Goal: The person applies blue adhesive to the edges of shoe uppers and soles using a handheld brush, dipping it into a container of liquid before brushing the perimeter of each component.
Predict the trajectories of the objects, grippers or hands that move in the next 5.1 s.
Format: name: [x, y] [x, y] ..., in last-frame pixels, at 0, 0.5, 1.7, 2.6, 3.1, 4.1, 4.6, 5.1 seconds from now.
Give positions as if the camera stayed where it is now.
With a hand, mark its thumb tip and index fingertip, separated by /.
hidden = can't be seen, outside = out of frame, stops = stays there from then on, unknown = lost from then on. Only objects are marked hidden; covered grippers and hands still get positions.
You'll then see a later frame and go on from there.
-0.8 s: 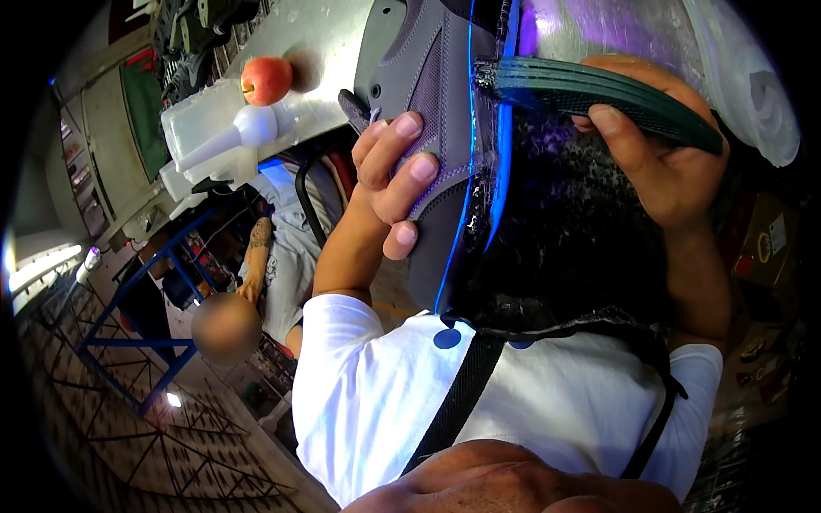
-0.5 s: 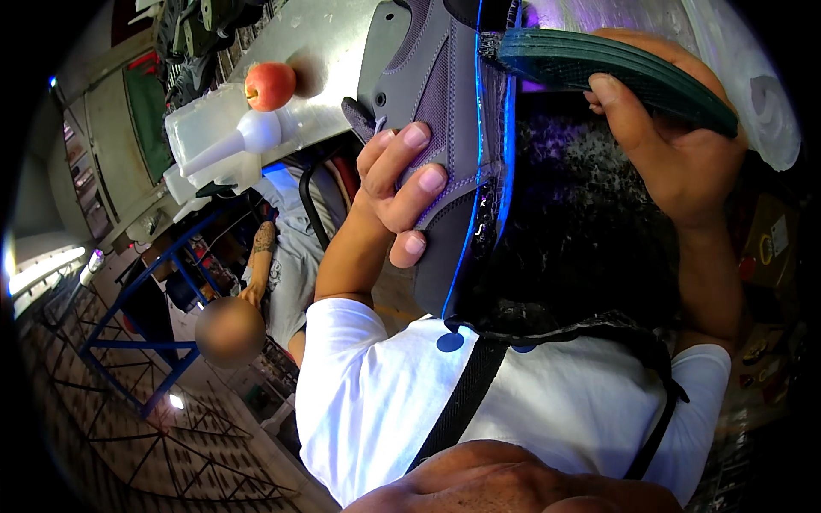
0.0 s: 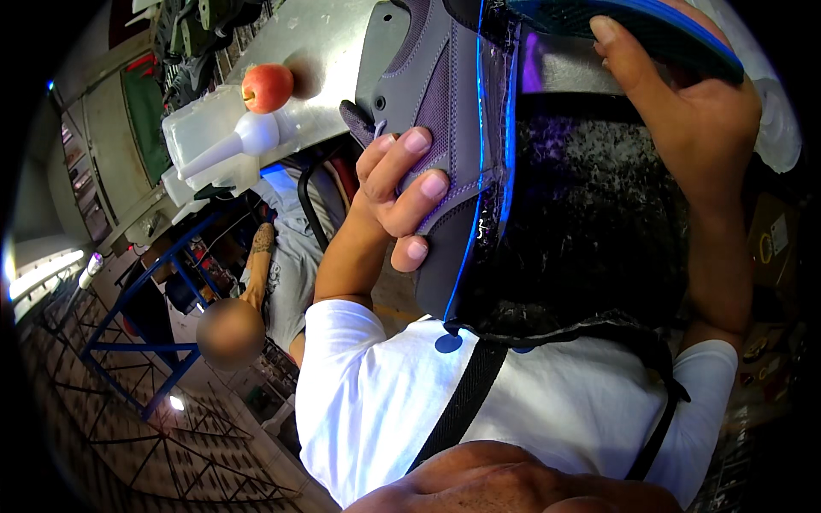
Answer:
gray shoe upper with blue edge line: [454, 121] [454, 122] [464, 143] [477, 168] [501, 209] [578, 59] outside outside
green-handled glue brush: [626, 26] [613, 83] [616, 201] [616, 326] [615, 394] [764, 407] hidden [735, 43]
left hand: [473, 175]/[420, 252] [470, 178]/[420, 249] [467, 182]/[438, 245] [457, 211]/[459, 162] [478, 176]/[472, 183] [545, 119]/outside unknown
right hand: [600, 50]/[615, 9] [620, 103]/[596, 58] [631, 223]/[617, 184] [619, 341]/[619, 300] [620, 420]/[635, 377] unknown

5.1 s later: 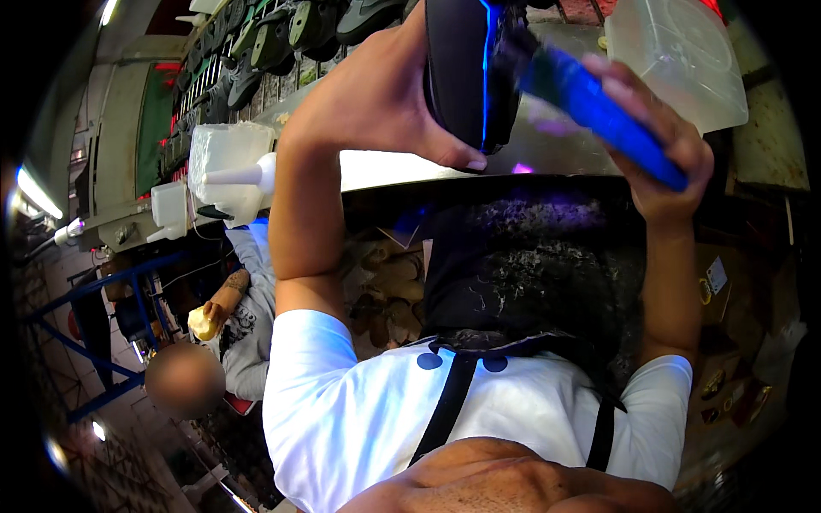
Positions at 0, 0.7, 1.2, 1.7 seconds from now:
gray shoe upper with blue edge line: [470, 67] [469, 84] [462, 101] [448, 113]
green-handled glue brush: [593, 108] [639, 88] [593, 122] [565, 130]
left hand: [469, 160]/[491, 49] [464, 144]/[492, 25] [470, 124]/outside [450, 102]/outside
right hand: [601, 136]/[599, 89] [666, 124]/[648, 47] [599, 157]/[597, 102] [578, 147]/[559, 108]

